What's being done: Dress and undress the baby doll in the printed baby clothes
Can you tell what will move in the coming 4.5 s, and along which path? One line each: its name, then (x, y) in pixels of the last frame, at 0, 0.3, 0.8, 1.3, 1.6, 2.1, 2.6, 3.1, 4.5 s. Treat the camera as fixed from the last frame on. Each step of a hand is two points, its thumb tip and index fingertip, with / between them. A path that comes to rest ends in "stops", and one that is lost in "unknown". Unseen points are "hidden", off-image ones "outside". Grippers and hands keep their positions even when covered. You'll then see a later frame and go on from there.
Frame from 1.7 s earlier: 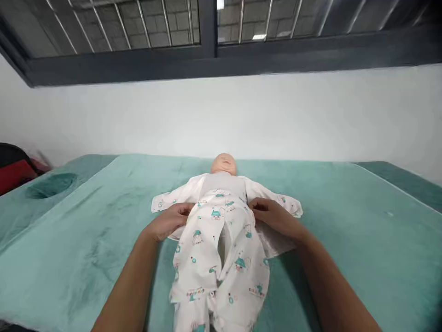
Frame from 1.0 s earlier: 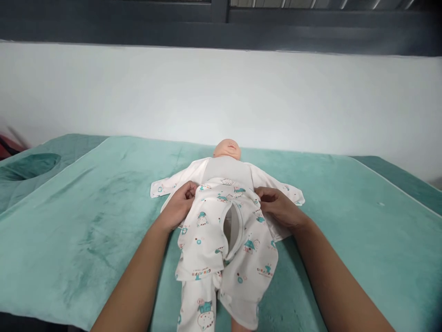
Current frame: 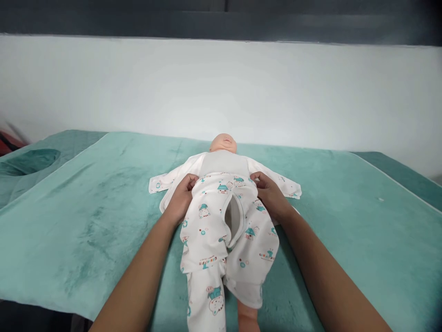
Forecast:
white printed baby pants: (225, 242) (224, 241) (224, 241) (225, 244) (224, 243) (223, 225) (223, 228) stops
left hand: (204, 189)/(201, 185) (205, 189)/(201, 183) (207, 192)/(201, 181) (201, 183)/(205, 180) (206, 183)/(198, 185) (205, 161)/(200, 164) (201, 168)/(203, 168) (199, 177)/(202, 179) (210, 182)/(210, 176)
right hand: (247, 189)/(252, 182) (248, 190)/(250, 186) (247, 190)/(245, 177) (252, 186)/(246, 178) (245, 181)/(246, 184) (241, 158)/(243, 161) (244, 172)/(247, 175) unknown

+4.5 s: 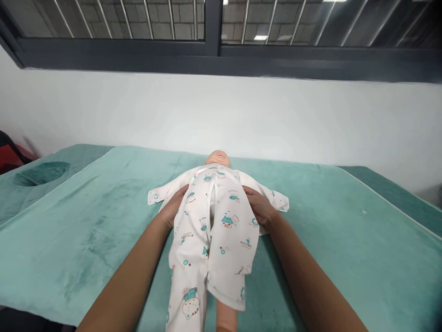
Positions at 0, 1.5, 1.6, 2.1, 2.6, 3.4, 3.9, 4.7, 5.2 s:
white printed baby pants: (211, 236) (217, 238) (215, 238) (214, 235) (214, 233) (212, 241) (214, 255) (211, 248) (221, 248)
left hand: (203, 194)/(204, 188) (194, 192)/(194, 185) (191, 186)/(191, 181) (201, 175)/(196, 180) (193, 177)/(195, 172) outside/(194, 301) outside (177, 244)/(182, 229) (203, 224)/(210, 211)

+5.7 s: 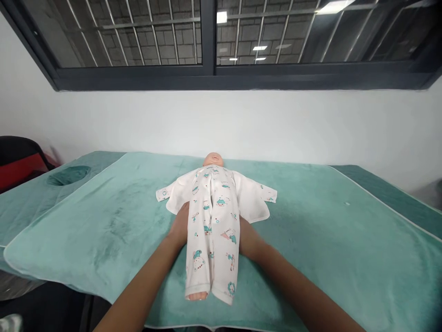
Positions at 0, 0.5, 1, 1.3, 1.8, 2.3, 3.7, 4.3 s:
white printed baby pants: (213, 229) (217, 254) stops
white printed baby shirt: (217, 190) (217, 190) (217, 197) (215, 195) (216, 194) (218, 205) (211, 213) (218, 215)
left hand: (203, 214)/(206, 210) (187, 232)/(201, 229) (176, 203)/(173, 204) (177, 202)/(177, 197) (215, 217)/(226, 217) (214, 167)/(213, 170) (217, 163)/(215, 166) (214, 163)/(215, 166)
right hand: (222, 231)/(212, 220) (253, 237)/(232, 235) (255, 199)/(260, 204) (230, 200)/(232, 200) (229, 214)/(228, 219) (216, 167)/(221, 173) (218, 165)/(215, 166) (219, 166)/(216, 166)

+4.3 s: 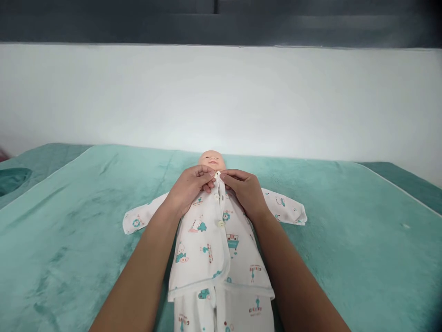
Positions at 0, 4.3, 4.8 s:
left hand: (216, 174)/(216, 178) (202, 178)/(201, 185) (202, 181)/(201, 185)

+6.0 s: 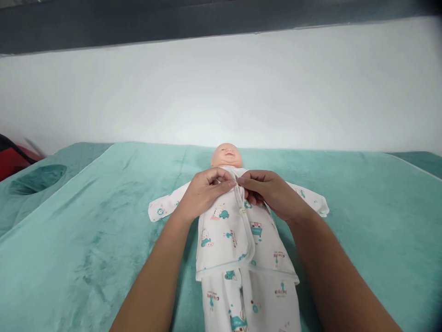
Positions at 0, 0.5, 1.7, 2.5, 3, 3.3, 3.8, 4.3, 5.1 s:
left hand: (236, 182)/(233, 187) (237, 181)/(237, 183) (235, 188)/(237, 190) (231, 189)/(235, 181) (233, 189)/(228, 197) (232, 205)/(227, 210) (241, 213)/(234, 213) (249, 217)/(244, 220) (252, 216)/(243, 212)
right hand: (238, 179)/(246, 195) (240, 178)/(247, 193) (235, 193)/(240, 184) (240, 187)/(240, 185) (238, 188)/(244, 192) (232, 208)/(258, 219) (242, 203)/(254, 210) (249, 216)/(259, 225) (248, 213)/(256, 223)

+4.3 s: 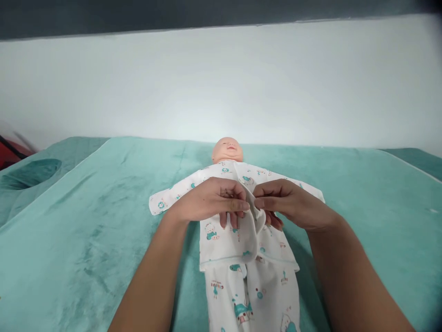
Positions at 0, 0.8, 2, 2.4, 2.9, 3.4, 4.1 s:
white printed baby shirt: (243, 216) (246, 216) (247, 217) (246, 218) (247, 217) (246, 218) (236, 206)
left hand: (252, 206)/(247, 210) (256, 204)/(246, 201) (253, 207)/(243, 200) (251, 209)/(240, 202) (248, 210)/(241, 201) (248, 217)/(250, 201) (177, 210)/(174, 195)
right hand: (252, 205)/(261, 215) (251, 203)/(258, 213) (243, 219)/(250, 207) (245, 221)/(250, 208) (249, 209)/(251, 207) (245, 212)/(249, 206) (300, 199)/(295, 182)

